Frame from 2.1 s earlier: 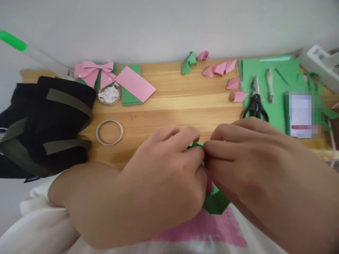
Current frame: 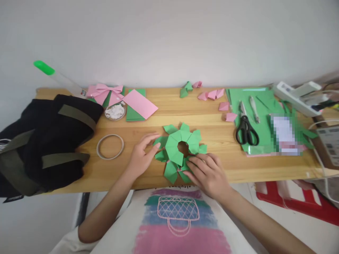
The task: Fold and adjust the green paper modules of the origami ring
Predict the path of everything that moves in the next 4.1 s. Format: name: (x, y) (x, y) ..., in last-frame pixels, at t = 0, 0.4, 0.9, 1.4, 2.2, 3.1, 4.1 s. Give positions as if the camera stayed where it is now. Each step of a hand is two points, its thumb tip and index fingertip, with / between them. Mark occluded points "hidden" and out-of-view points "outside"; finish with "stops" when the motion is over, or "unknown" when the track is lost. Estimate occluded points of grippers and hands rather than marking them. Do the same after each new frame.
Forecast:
white tape roll: (110, 147) (110, 147) (111, 146) (136, 152) (157, 157) (157, 165) (157, 166)
left hand: (159, 144)/(161, 137) (162, 153)/(164, 151) (120, 142)/(122, 143) (128, 165)/(129, 165) (163, 172)/(168, 174) (166, 179)/(170, 181) (163, 158)/(155, 181)
right hand: (185, 169)/(185, 166) (187, 170)/(185, 168) (189, 162)/(185, 162) (179, 167)/(173, 160) (173, 162)/(165, 157) (170, 167)/(164, 154) (172, 164)/(157, 151)

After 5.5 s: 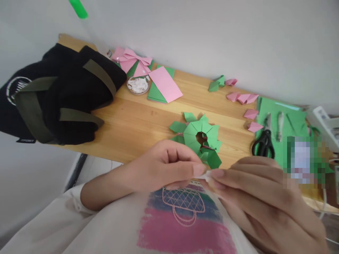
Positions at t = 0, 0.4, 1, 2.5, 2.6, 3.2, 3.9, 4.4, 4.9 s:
green and pink origami ring: (199, 139) (199, 139) (199, 139) (199, 139) (199, 139) (199, 139) (198, 140) (205, 144) (209, 142)
white tape roll: (195, 174) (190, 152) (171, 143) (124, 103) stops
small white tape strip: (207, 175) hidden hidden (204, 146) (204, 149) (235, 144) (208, 132) (234, 113) (235, 107)
left hand: (212, 170)/(195, 186) (188, 136)/(189, 158) (169, 141)/(159, 153) (195, 147)/(199, 150) (196, 149)/(199, 153) (182, 146)/(190, 139) (192, 150)/(194, 154) (198, 138)/(203, 135) (207, 133)/(209, 138)
right hand: (216, 187)/(210, 187) (233, 195)/(263, 171) (198, 132)/(197, 113) (211, 152)/(212, 146) (210, 153)/(211, 153) (233, 161)/(239, 154) (211, 155)/(208, 136) (222, 143)/(238, 122) (225, 140)/(243, 116)

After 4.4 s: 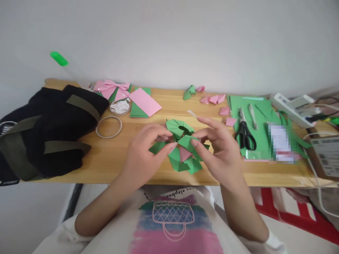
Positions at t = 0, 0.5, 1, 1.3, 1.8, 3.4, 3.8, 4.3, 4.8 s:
green and pink origami ring: (182, 145) (184, 143) (188, 147) (192, 143) (192, 142) (193, 140) (194, 142) (189, 151) (181, 157)
small white tape strip: (192, 114) (192, 109) (206, 129) (202, 125) (202, 123) (203, 118) (200, 121) (199, 131) (195, 142)
left hand: (173, 141)/(175, 137) (177, 135)/(180, 138) (189, 126)/(186, 134) (197, 121)/(191, 129) (194, 121)/(192, 128) (196, 116)/(191, 122) (198, 118)/(191, 128) (195, 135)/(189, 137) (188, 144)/(185, 147)
right hand: (193, 141)/(196, 120) (194, 138)/(198, 114) (213, 127)/(215, 129) (212, 121)/(210, 125) (209, 119)/(208, 124) (195, 124)/(204, 131) (202, 117)/(206, 127) (203, 125)/(203, 134) (199, 139)/(201, 142)

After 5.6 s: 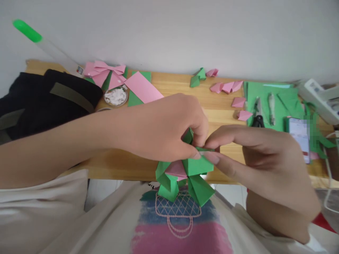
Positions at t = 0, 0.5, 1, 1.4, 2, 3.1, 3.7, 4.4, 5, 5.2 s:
green and pink origami ring: (185, 167) (184, 165) (186, 163) (184, 162) (183, 158) (191, 148) (191, 147) (192, 148) (194, 148) (195, 149)
small white tape strip: (201, 152) (202, 150) (200, 148) (197, 145) (196, 144) hidden hidden hidden hidden hidden
left hand: (194, 150)/(189, 159) (192, 146)/(186, 157) (194, 142)/(198, 147) (190, 137)/(195, 146) (193, 136)/(184, 150) (197, 136)/(199, 150) (199, 136)/(199, 146) (197, 135)/(191, 146) (201, 137)/(198, 146) (198, 134)/(196, 144)
right hand: (205, 155)/(208, 160) (210, 149)/(207, 159) (204, 151)/(208, 153) (198, 147)/(200, 149) (199, 143)/(202, 153) (204, 146)/(209, 157) (208, 146)/(210, 155) stops

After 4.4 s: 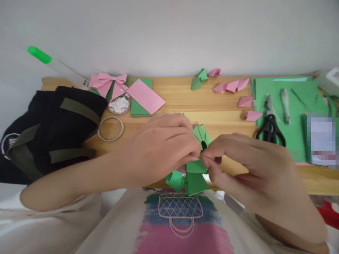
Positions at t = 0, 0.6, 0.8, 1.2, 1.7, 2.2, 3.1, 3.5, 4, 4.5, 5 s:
green and pink origami ring: (192, 160) (193, 160) (195, 161) (193, 155) (193, 157) (193, 157) (192, 142) stops
small white tape strip: hidden hidden hidden (201, 151) (200, 151) (200, 152) (200, 139) hidden hidden hidden hidden
left hand: (196, 147)/(191, 157) (200, 149)/(198, 158) (197, 146)/(196, 155) (199, 146)/(197, 147) (201, 144)/(199, 153) (201, 145)/(197, 154) (193, 139)/(196, 141) (195, 140)/(197, 143) (196, 140)/(196, 145) (194, 142)/(198, 146) (197, 139)/(200, 148)
right hand: (208, 156)/(208, 168) (210, 156)/(209, 166) (209, 155)/(210, 166) (211, 151)/(215, 163) (209, 152)/(211, 160) (210, 152)/(212, 162) (203, 145)/(206, 153) (203, 148)/(205, 155) (203, 149)/(206, 155) (206, 147)/(206, 154) (203, 145)/(203, 154)

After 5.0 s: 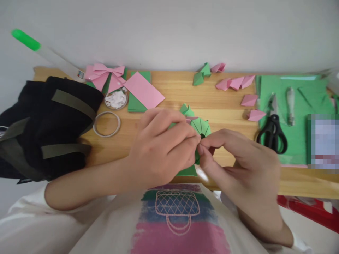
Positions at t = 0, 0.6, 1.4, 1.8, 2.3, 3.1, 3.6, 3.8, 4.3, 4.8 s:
green and pink origami ring: (192, 140) (193, 142) (189, 151) (190, 155) (205, 158) (189, 162) (181, 164) (185, 165) stops
small white tape strip: hidden (192, 132) (110, 95) hidden hidden hidden hidden hidden hidden hidden
left hand: (196, 140)/(199, 149) (186, 132)/(191, 137) (104, 97)/(111, 96) (111, 84)/(110, 86) (191, 166)/(198, 163) (182, 187)/(182, 190) (180, 186)/(185, 189) (181, 187)/(187, 190) (181, 187)/(188, 192) (188, 184)/(194, 186)
right hand: (202, 146)/(203, 156) (203, 147)/(206, 156) (208, 152)/(206, 161) (208, 155)/(207, 165) (206, 176)/(204, 176) (202, 180)/(199, 182) (195, 183)/(191, 180) (197, 185)/(193, 181) (197, 185)/(192, 181) (196, 187)/(193, 184)

